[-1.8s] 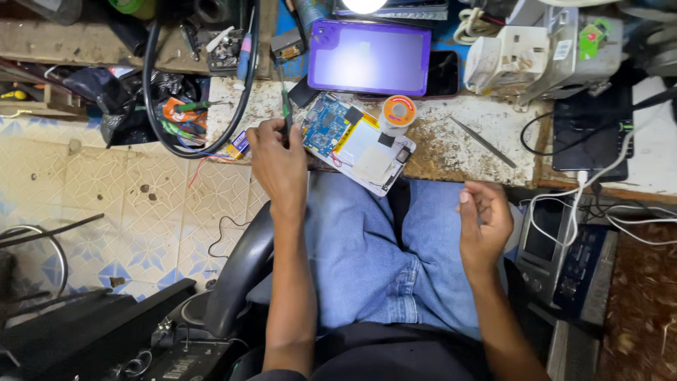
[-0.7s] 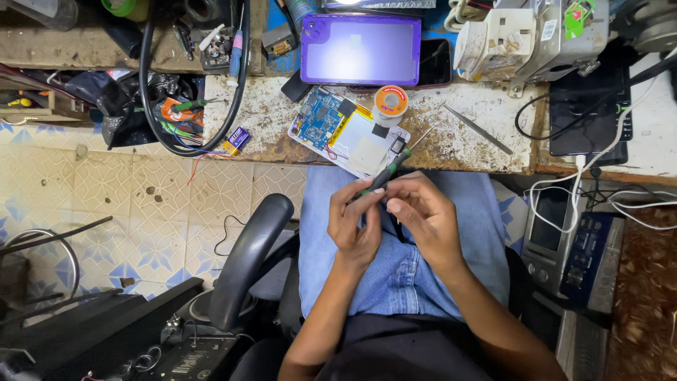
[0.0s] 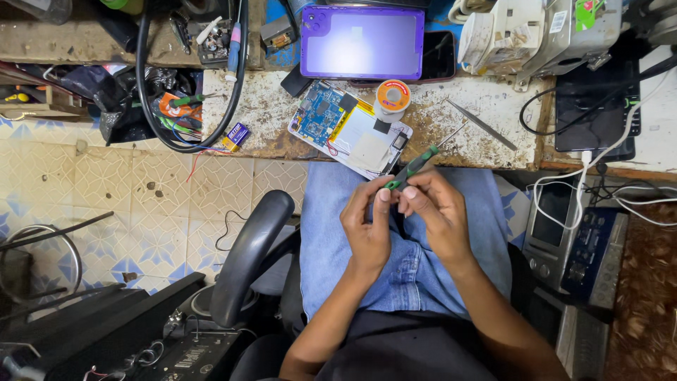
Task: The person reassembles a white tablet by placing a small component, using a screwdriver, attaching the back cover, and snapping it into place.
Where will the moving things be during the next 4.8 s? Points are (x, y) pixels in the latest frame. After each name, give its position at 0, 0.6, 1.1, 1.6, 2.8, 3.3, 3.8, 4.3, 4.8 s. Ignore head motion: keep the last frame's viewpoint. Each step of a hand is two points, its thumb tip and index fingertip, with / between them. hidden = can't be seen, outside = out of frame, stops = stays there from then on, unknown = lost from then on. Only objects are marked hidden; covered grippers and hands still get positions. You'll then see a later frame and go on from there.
green and black screwdriver: (419, 163) (407, 178) (408, 175) (434, 198) (373, 186) (260, 123) (265, 115) stops
strip of black tape: (410, 171) (414, 191) (422, 182) (443, 195) (482, 189) (470, 186) (471, 196) (460, 214) (446, 211)
left hand: (384, 189)/(391, 177) (391, 189)/(408, 200) (392, 189)/(409, 202) (408, 203)/(418, 224) (382, 202)/(395, 185) (272, 133)/(250, 113) (282, 137)/(251, 120) (414, 211)/(424, 202) (431, 219)/(428, 211)
right hand: (409, 188)/(403, 189) (422, 189)/(414, 193) (435, 179)/(428, 184) (456, 188)/(447, 194) (481, 198)/(479, 203) (487, 192)/(476, 194) (491, 203)/(484, 206) (485, 217)/(475, 221) (468, 218)/(457, 225)

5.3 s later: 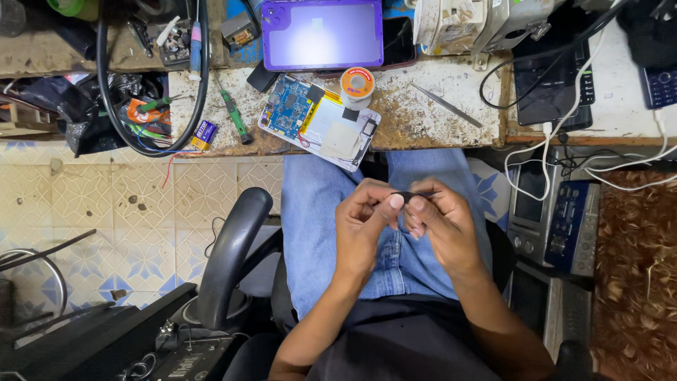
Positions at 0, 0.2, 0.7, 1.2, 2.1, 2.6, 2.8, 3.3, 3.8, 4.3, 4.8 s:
strip of black tape: (410, 196) (405, 195) (410, 193) (381, 194) (351, 155) (355, 153) (355, 153) (347, 160) (346, 161) (344, 166) (346, 167)
left hand: (401, 196)/(402, 195) (390, 194)/(396, 202) (395, 193)/(398, 190) (380, 201)/(373, 195) (331, 170)/(328, 167) (331, 172)/(336, 164) (331, 171)/(331, 164) (324, 170)/(329, 167) (324, 170)/(325, 166) (319, 172)/(327, 169) (330, 172)/(331, 168)
right hand: (414, 198)/(409, 202) (416, 202)/(406, 203) (439, 185)/(404, 172) (383, 192)/(382, 185) (351, 156)/(355, 178) (356, 154)/(348, 168) (355, 154)/(355, 171) (345, 162)/(349, 176) (343, 167)/(345, 176) (341, 169)/(344, 182) (341, 173)/(345, 185)

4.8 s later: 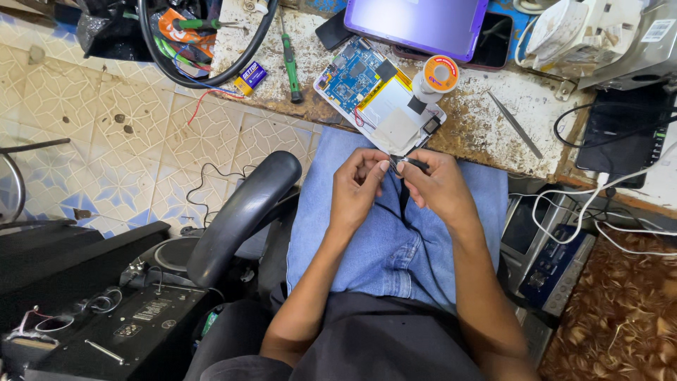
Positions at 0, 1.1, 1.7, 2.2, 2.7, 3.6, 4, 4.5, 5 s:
strip of black tape: (405, 162) (431, 159) (447, 203) (485, 193) (493, 154) (483, 144) (480, 146) stops
left hand: (386, 162)/(387, 157) (391, 167)/(383, 157) (434, 194)/(430, 193) (479, 196)/(480, 196) (485, 148)/(477, 149) (479, 142)/(471, 139) (476, 142)/(470, 138) (471, 152)/(480, 143) (464, 159)/(480, 143)
right hand: (399, 166)/(400, 180) (437, 162)/(426, 164) (471, 232)/(461, 198) outside outside (489, 145)/(493, 141) (486, 148)/(488, 144) (480, 149)/(483, 141) (482, 144)/(482, 138)

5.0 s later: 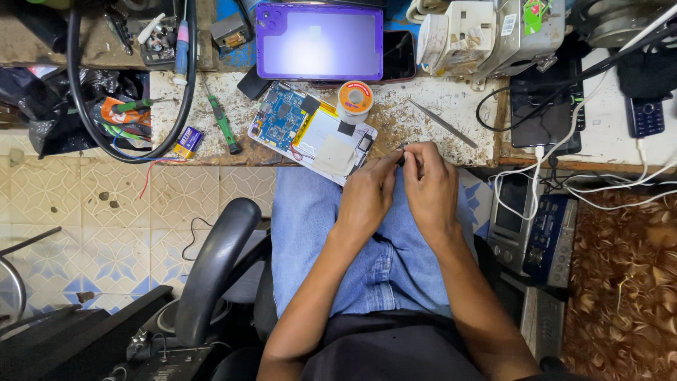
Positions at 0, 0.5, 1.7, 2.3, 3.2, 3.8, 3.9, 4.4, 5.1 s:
strip of black tape: (402, 158) hidden (404, 160) (406, 160) (408, 162) (402, 154) (403, 157) (402, 208) (409, 222)
small razor blade: hidden hidden hidden hidden (430, 149) (433, 168) (433, 171) (436, 189) (444, 211)
left hand: (395, 170)/(405, 153) (389, 187)/(400, 156) (385, 192)/(397, 154) (385, 190)/(400, 155) (387, 194)/(396, 155) (387, 192)/(397, 157) (386, 191)/(397, 159) (384, 223)/(388, 205) (405, 222)/(402, 225)
right hand: (407, 153)/(405, 148) (406, 160)/(402, 156) (412, 160)/(411, 152) (404, 159)/(401, 153) (436, 158)/(427, 145) (410, 157)/(411, 150) (411, 159)/(411, 153) (407, 199)/(405, 194) (421, 228)/(405, 207)

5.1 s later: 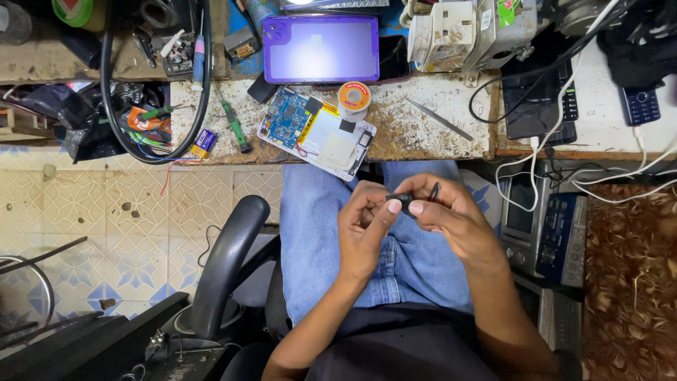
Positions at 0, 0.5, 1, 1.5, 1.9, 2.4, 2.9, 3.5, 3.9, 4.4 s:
strip of black tape: (402, 202) (409, 208) (410, 212) (412, 206) (415, 181) (416, 150) (412, 135) (408, 136) stops
small razor blade: (435, 192) (448, 195) (452, 191) (456, 188) (459, 185) (461, 156) hidden hidden hidden hidden
left hand: (397, 200)/(395, 204) (399, 204)/(399, 208) (397, 206)/(400, 212) (399, 196)/(407, 201) (400, 190)/(409, 171) (413, 158)/(408, 159) (407, 142)/(397, 140) (403, 144)/(394, 141) stops
right hand: (413, 207)/(399, 190) (412, 199)/(406, 195) (413, 200)/(401, 201) (422, 195)/(413, 194) (432, 179)/(421, 176) (430, 155)/(428, 140) (452, 159)/(435, 145) (418, 147)/(419, 141) (410, 149)/(410, 146) (420, 160)/(417, 157)

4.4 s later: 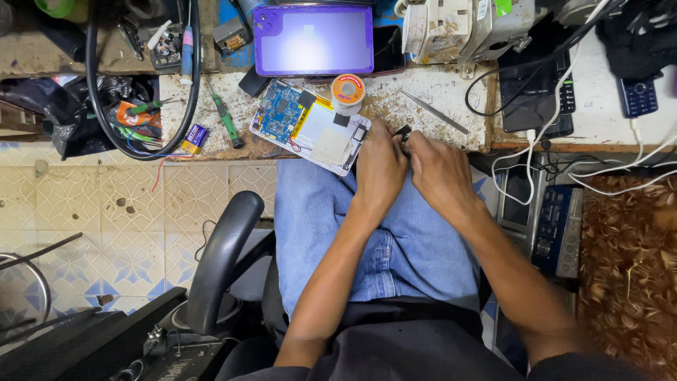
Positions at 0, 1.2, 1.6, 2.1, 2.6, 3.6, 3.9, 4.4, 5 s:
strip of black tape: (403, 132) (417, 137) (428, 158) (431, 182) (430, 185) (423, 219) (435, 248) (419, 220) (418, 169)
left hand: (397, 137)/(390, 135) (413, 148)/(412, 153) (423, 167)/(429, 173) (425, 187)/(433, 187) (424, 190)/(430, 196) (416, 222)/(410, 241) (423, 252)/(427, 261) (416, 229)/(422, 239) (410, 137)/(407, 137)
right hand: (417, 154)/(413, 152) (430, 138)/(424, 141) (444, 146)/(441, 163) (457, 168)/(450, 181) (452, 176)/(441, 179) (438, 219)/(433, 233) (465, 246)/(445, 250) (587, 243)/(556, 260) (496, 208)/(479, 219)

